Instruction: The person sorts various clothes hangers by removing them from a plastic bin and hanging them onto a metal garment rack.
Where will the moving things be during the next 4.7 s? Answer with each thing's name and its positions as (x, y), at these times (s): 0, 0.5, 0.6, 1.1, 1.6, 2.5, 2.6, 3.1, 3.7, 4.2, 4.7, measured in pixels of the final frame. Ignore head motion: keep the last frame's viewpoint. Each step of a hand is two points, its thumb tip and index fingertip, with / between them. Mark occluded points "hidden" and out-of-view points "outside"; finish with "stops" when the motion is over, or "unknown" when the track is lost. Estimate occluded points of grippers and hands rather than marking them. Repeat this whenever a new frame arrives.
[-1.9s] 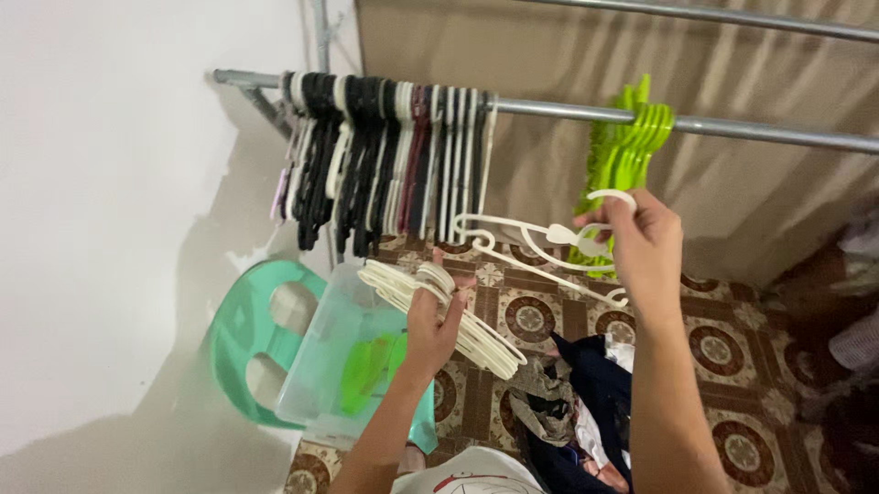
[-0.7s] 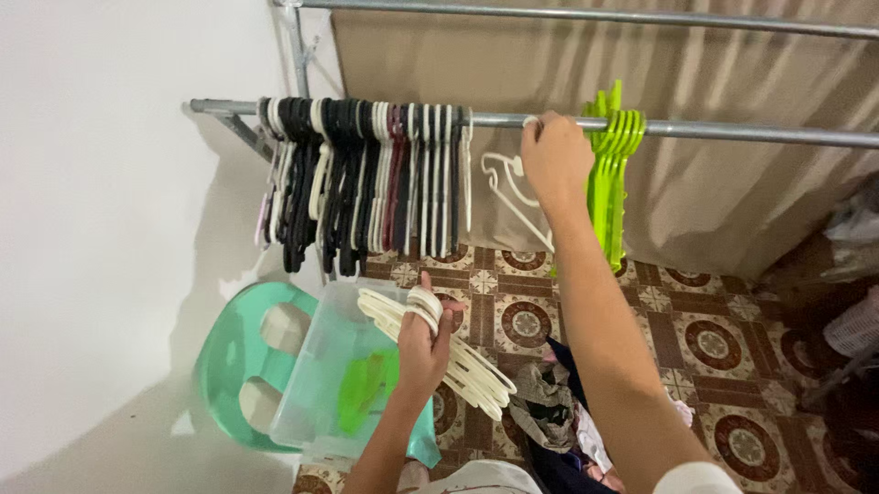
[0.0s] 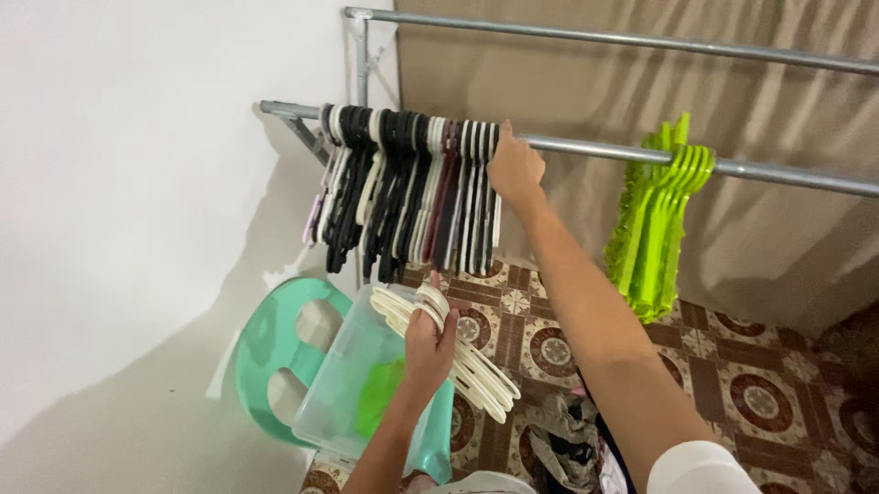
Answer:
bundle of white hangers: (445, 346) (425, 344) (430, 343) (475, 354) (489, 353) (413, 350) (412, 351) (453, 349) (478, 358) (441, 350) (442, 353)
white plastic hanger: (497, 199) (479, 188) (482, 188) (477, 189) (477, 189) hidden hidden hidden hidden hidden hidden
white plastic hanger: hidden hidden hidden hidden (521, 334) (483, 184) (483, 182) (483, 184) (483, 184) hidden hidden
white plastic hanger: hidden hidden hidden hidden hidden hidden hidden hidden (521, 360) (511, 305) (535, 225)
left hand: (453, 310)/(435, 272) (430, 306)/(432, 292) (430, 316)/(425, 292) (487, 316)/(484, 288) (507, 333)/(505, 297) (424, 318)/(415, 287) (423, 319)/(416, 288) (469, 320)/(460, 289) (503, 330)/(499, 297) (447, 314)/(437, 281) (451, 315)/(441, 282)
right hand: (507, 157)/(513, 120) (487, 168)/(504, 115) (485, 171)/(506, 118) (486, 310)/(479, 305) (535, 288)/(528, 290) (491, 145)/(503, 149) (490, 143)/(505, 150) (474, 295)/(468, 296) (507, 307)/(500, 315) (510, 249)/(504, 256) (539, 174)/(540, 181)

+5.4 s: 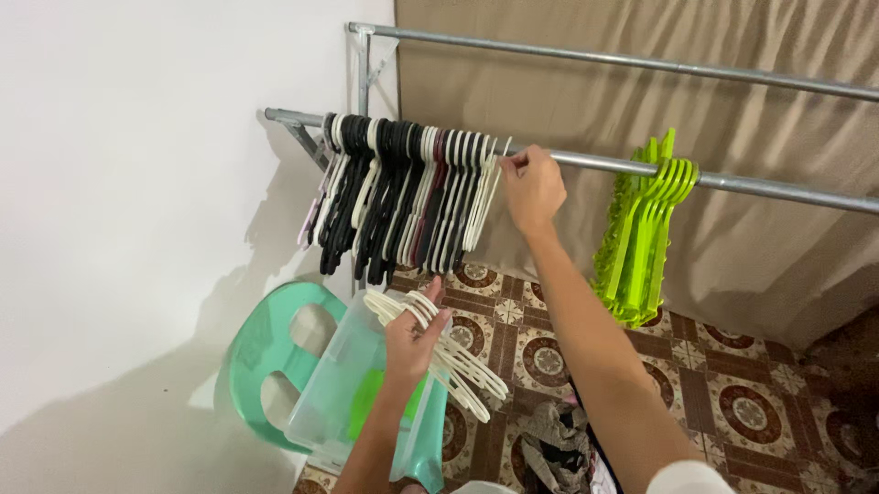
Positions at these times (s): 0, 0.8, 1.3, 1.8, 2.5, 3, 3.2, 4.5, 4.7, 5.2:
bundle of white hangers: (435, 349) (496, 347) (488, 350) (444, 353) (411, 352) (450, 344) (479, 350) (431, 356) (412, 355) (399, 355)
white plastic hanger: hidden (522, 345) (542, 336) (530, 216) (488, 184) (490, 188) (490, 188) hidden hidden hidden
white plastic hanger: hidden hidden hidden hidden hidden hidden hidden (534, 198) (512, 189) (478, 179)
left hand: (447, 311)/(436, 281) (511, 318)/(505, 276) (505, 319)/(506, 294) (455, 319)/(448, 289) (417, 319)/(407, 289) (464, 310)/(453, 274) (487, 315)/(481, 276) (440, 319)/(439, 292) (418, 318)/(418, 292) (406, 319)/(403, 295)
right hand: (503, 161)/(514, 168) (508, 313)/(502, 312) (541, 289)/(533, 287) (531, 167)/(531, 168) (504, 149)/(516, 150) (479, 281)/(476, 278) (482, 313)/(478, 311) (529, 154)/(540, 152) (506, 148)/(514, 143) (487, 149)/(495, 144)

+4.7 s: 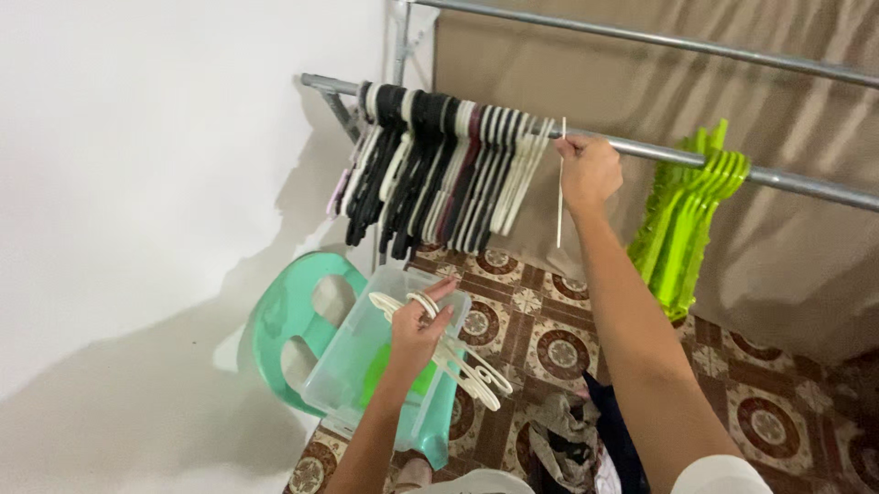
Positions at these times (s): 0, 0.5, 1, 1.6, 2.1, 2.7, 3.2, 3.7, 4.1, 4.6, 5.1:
bundle of white hangers: (441, 346) (427, 344) (473, 344) (498, 360) (470, 348) (429, 343) (472, 343) (508, 349) hidden hidden hidden
white plastic hanger: (560, 187) (525, 173) (529, 176) hidden hidden hidden hidden hidden hidden hidden hidden
white plastic hanger: hidden hidden hidden (554, 339) (569, 203) (523, 174) (529, 175) (529, 175) hidden hidden hidden
white plastic hanger: hidden hidden hidden hidden hidden hidden hidden (534, 352) (572, 292) (553, 185) (534, 179)
white plastic hanger: hidden hidden hidden hidden hidden hidden hidden hidden (484, 353) (448, 352) (442, 347)
left hand: (450, 309)/(452, 283) (437, 309)/(437, 284) (475, 318)/(472, 273) (519, 331)/(525, 293) (481, 316)/(484, 279) (435, 309)/(430, 272) (476, 311)/(461, 259) (521, 319)/(520, 273) (496, 317)/(511, 282) (453, 315)/(463, 281) (451, 302)/(463, 283)
right hand: (558, 143)/(567, 139) (537, 142)/(545, 138) (493, 289)/(487, 283) (557, 295)/(554, 291) (572, 153)/(577, 153) (537, 141)/(544, 140) (466, 292)/(466, 289) (516, 308)/(512, 309) (583, 245)/(577, 242) (556, 133)/(558, 136) (558, 154)/(563, 152)

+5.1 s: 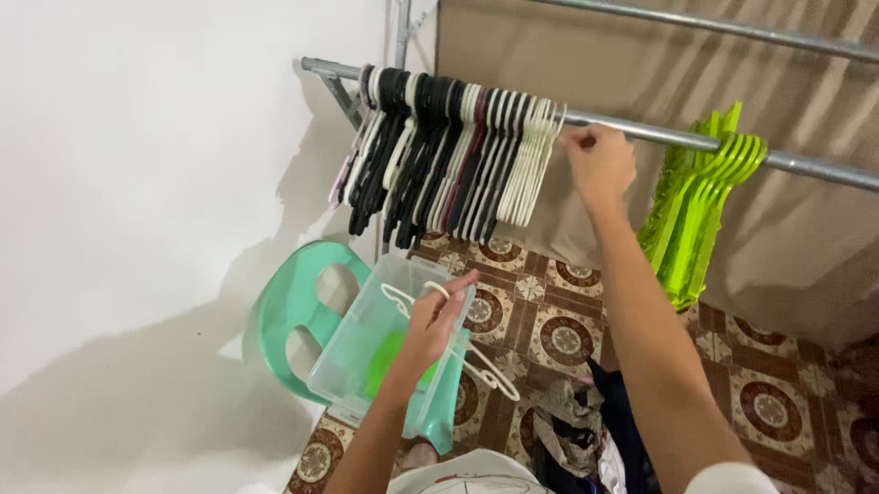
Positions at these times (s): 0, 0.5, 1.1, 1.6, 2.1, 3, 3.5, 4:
white plastic hanger: (450, 338) (524, 348) (601, 207) (547, 173) (526, 171) (532, 169) (532, 169) hidden
bunch of lime green hangers: (694, 209) (694, 209) (694, 209) (694, 209) (694, 209) (652, 201) (587, 182) (586, 189)
left hand: (460, 293)/(472, 273) (537, 285)/(565, 278) (498, 304)/(516, 301) (409, 309)/(430, 304) (400, 308)/(420, 304) (480, 332)/(491, 320) (436, 339)/(445, 328) (345, 393)/(320, 369)
right hand: (569, 141)/(574, 139) (542, 373)/(548, 362) (618, 227)/(624, 237) (544, 177)/(559, 201) (529, 149)/(543, 137) (622, 241)/(674, 216) (561, 240)/(613, 202) (435, 324)/(445, 302)

